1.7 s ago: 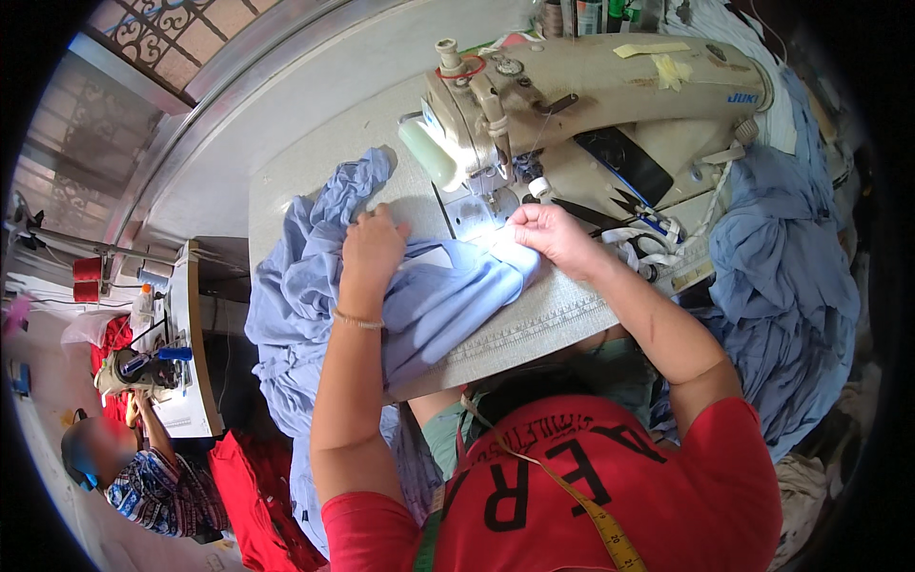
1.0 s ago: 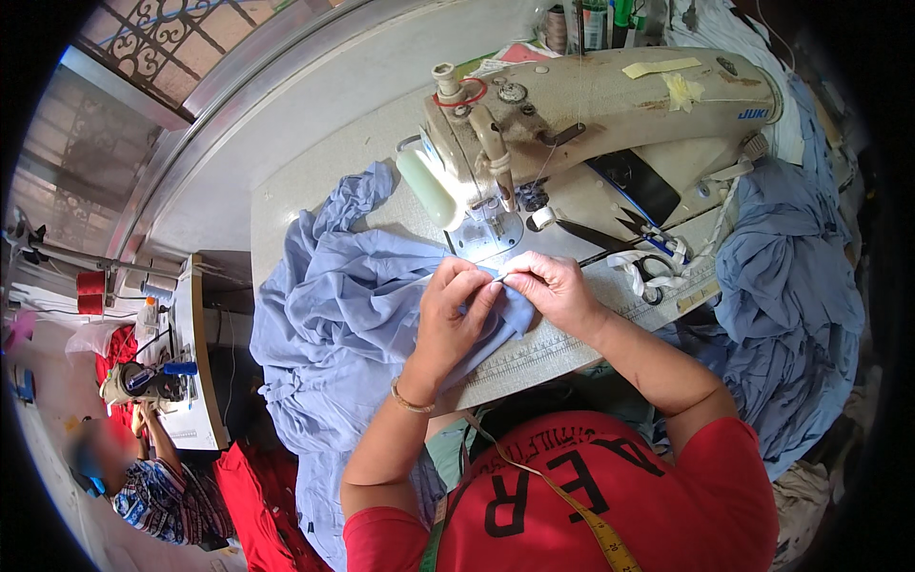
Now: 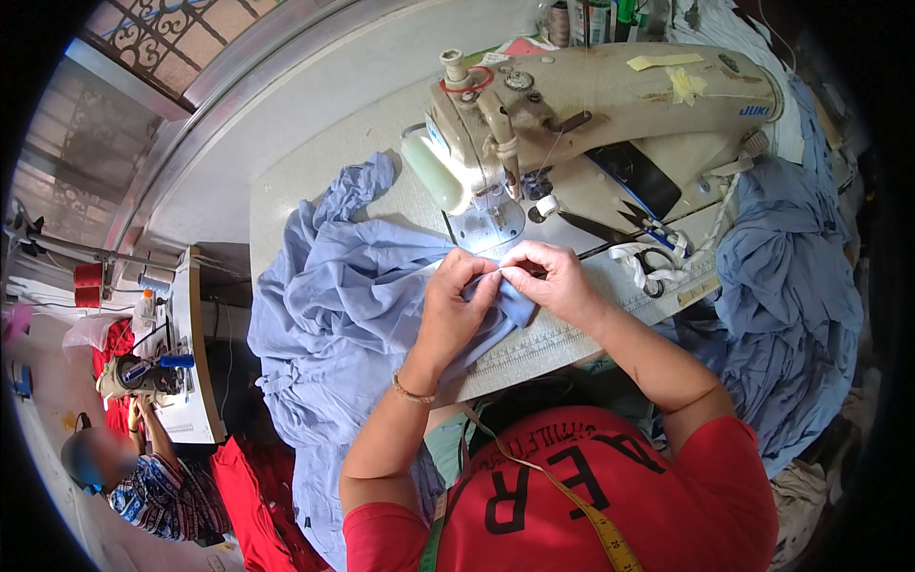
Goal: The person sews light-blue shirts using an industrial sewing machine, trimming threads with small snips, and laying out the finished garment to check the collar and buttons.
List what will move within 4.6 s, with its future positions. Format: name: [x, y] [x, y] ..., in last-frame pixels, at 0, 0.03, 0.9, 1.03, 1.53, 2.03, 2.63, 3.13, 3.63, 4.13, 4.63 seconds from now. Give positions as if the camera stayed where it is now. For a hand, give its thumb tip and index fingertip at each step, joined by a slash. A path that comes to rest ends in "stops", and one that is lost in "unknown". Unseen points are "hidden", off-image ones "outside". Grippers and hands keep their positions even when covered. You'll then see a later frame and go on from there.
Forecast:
left hand: [497, 279]/[492, 270] [497, 280]/[493, 270] [492, 275]/[492, 278] [491, 275]/[491, 277] [493, 274]/[487, 272] [491, 273]/[485, 268] [501, 265]/[501, 260] [499, 245]/[492, 240] [497, 244]/[491, 241] [486, 240]/[483, 231] [517, 301]/[499, 257]
right hand: [508, 271]/[504, 268] [508, 272]/[503, 269] [506, 264]/[499, 265] [506, 264]/[500, 265] [504, 269]/[501, 268] [504, 271]/[501, 269] [514, 332]/[497, 285] [536, 266]/[519, 255] stops

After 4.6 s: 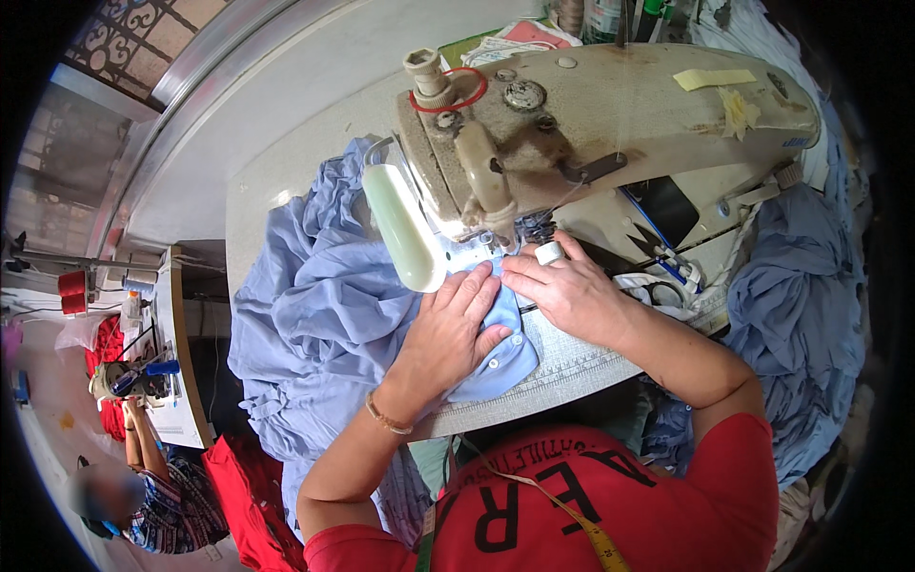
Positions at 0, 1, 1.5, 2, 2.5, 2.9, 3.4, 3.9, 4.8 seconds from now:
light-blue button shirt: [343, 303] [346, 298] [345, 299] [346, 299] [344, 297] [343, 287] stops
left hand: [511, 332]/[493, 280] [491, 270]/[484, 262] [486, 261]/[480, 256] [484, 249]/[476, 239] [508, 332]/[493, 282] [508, 315]/[490, 262] [506, 305]/[489, 255] stops
right hand: [532, 294]/[513, 278] [533, 302]/[513, 287] [534, 296]/[513, 282] [532, 294]/[509, 282] [530, 294]/[510, 279] [531, 285]/[508, 262] [529, 281]/[508, 251] [531, 282]/[507, 256] [533, 280]/[514, 257]

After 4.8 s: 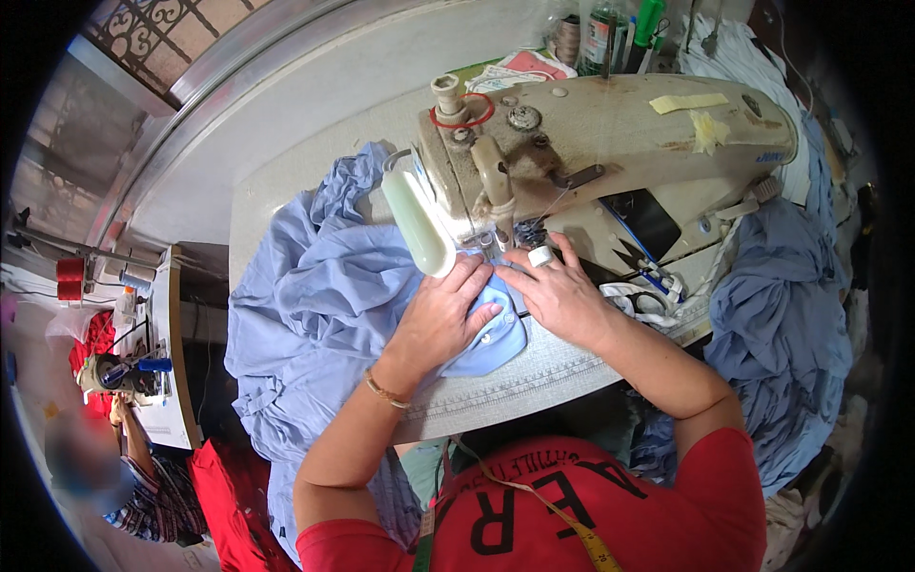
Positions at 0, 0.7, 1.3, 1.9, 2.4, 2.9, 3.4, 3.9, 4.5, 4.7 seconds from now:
right hand: [522, 292]/[504, 270] [712, 242]/[716, 211] [713, 243]/[711, 215] [695, 238]/[690, 213] [526, 284]/[502, 268] [523, 281]/[501, 261] [675, 240]/[677, 216] [704, 243]/[706, 215] [779, 108]/[770, 106] [791, 130]/[779, 122]

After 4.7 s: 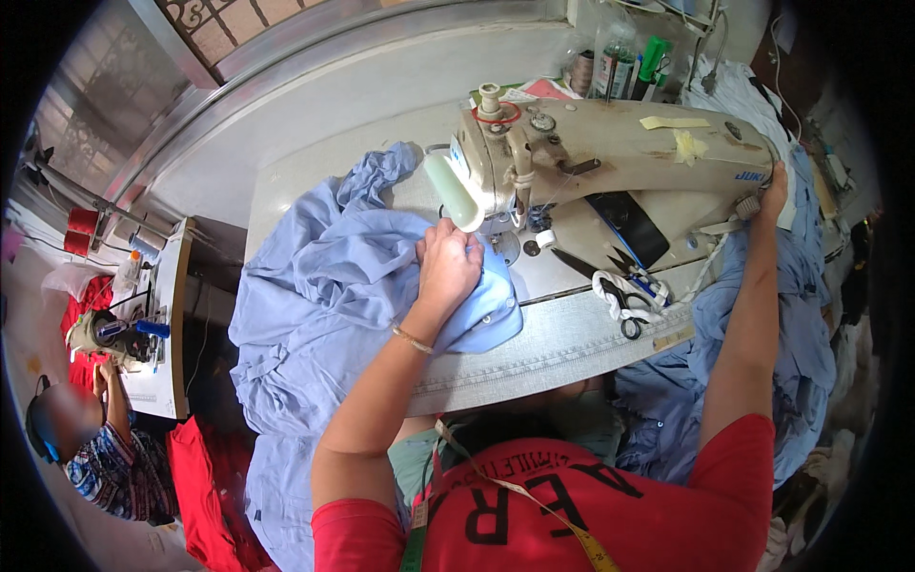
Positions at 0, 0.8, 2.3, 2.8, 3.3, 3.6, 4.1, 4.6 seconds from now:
light-blue button shirt: [353, 272] [330, 298] stops
blue-handled thread snips: [635, 273] [635, 273] [643, 258] [527, 313] [475, 287] [474, 286] [484, 280] [493, 296]
left hand: [472, 246]/[466, 238] [444, 298]/[439, 285] [442, 271]/[439, 277] [451, 277]/[450, 275] [456, 280]/[454, 276] [456, 282]/[455, 278] [427, 261]/[429, 261] [453, 297]/[448, 289]
right hand: [777, 158]/[767, 152] [585, 267]/[576, 251] [640, 267]/[638, 248] [522, 322]/[525, 304] [470, 297]/[476, 285] [470, 296]/[478, 288] [480, 280]/[488, 282] [496, 301]/[495, 283]

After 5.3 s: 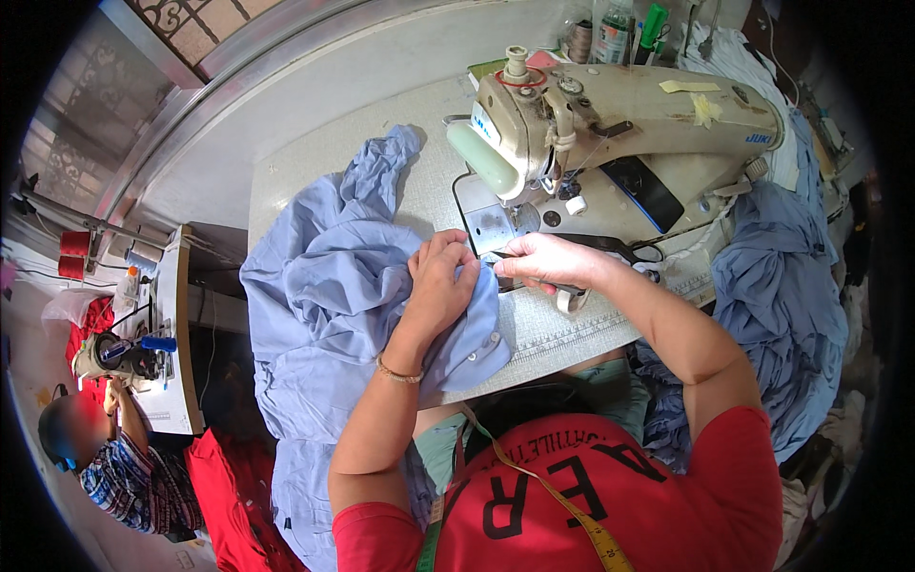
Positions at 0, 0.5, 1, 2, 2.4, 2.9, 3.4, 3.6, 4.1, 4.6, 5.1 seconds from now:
light-blue button shirt: [350, 279] [349, 279] [350, 280] [350, 277] [350, 279] [354, 280] [356, 289] [368, 292] [353, 299] [351, 299] [366, 312]
blue-handled thread snips: [505, 257] [503, 262] [501, 266] [507, 273] [513, 271] [521, 273] [571, 276] stops
left hand: [474, 267]/[469, 264] [474, 266]/[471, 264] [476, 265]/[473, 263] [478, 282]/[480, 273] [478, 282]/[480, 265] [479, 283]/[480, 233] [436, 295]/[429, 265] [453, 369]/[445, 355] [423, 358]/[411, 347] [309, 377]/[310, 375] [275, 245]/[270, 233]
right hand: [495, 270]/[511, 280] [493, 276]/[503, 280] [495, 272]/[508, 285] [508, 283]/[518, 276] [527, 281]/[526, 273] [517, 285]/[514, 261] [490, 255]/[495, 259] [486, 257]/[489, 259] [470, 351]/[441, 310] [469, 340]/[443, 317] [495, 343]/[464, 299]

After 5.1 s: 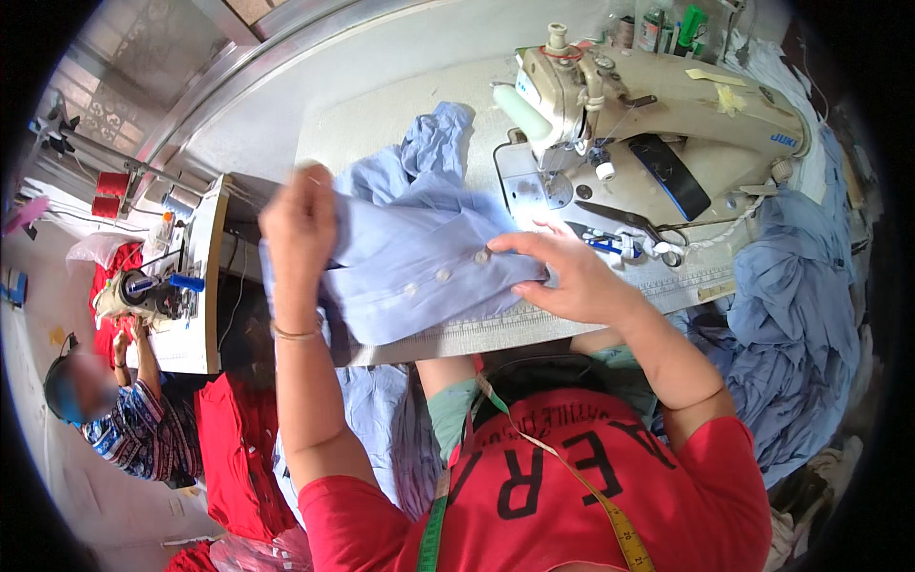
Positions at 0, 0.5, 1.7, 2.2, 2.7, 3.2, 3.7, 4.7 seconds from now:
light-blue button shirt: [403, 250] [402, 246] [389, 263] [390, 257] [399, 252] [408, 244] [410, 248] [409, 262]
left hand: [324, 182]/[320, 171] [407, 311]/[408, 303] [403, 359]/[397, 342] [481, 298]/[472, 285] [485, 281]/[478, 262] [487, 286]/[486, 235] [448, 323]/[445, 302] [435, 373]/[448, 349]
right hand: [520, 295]/[496, 247] [544, 283]/[525, 259] [523, 320]/[524, 296] [529, 316]/[528, 300] [526, 295]/[520, 272] [522, 267]/[503, 232] [522, 245]/[518, 238] [526, 260]/[514, 257]

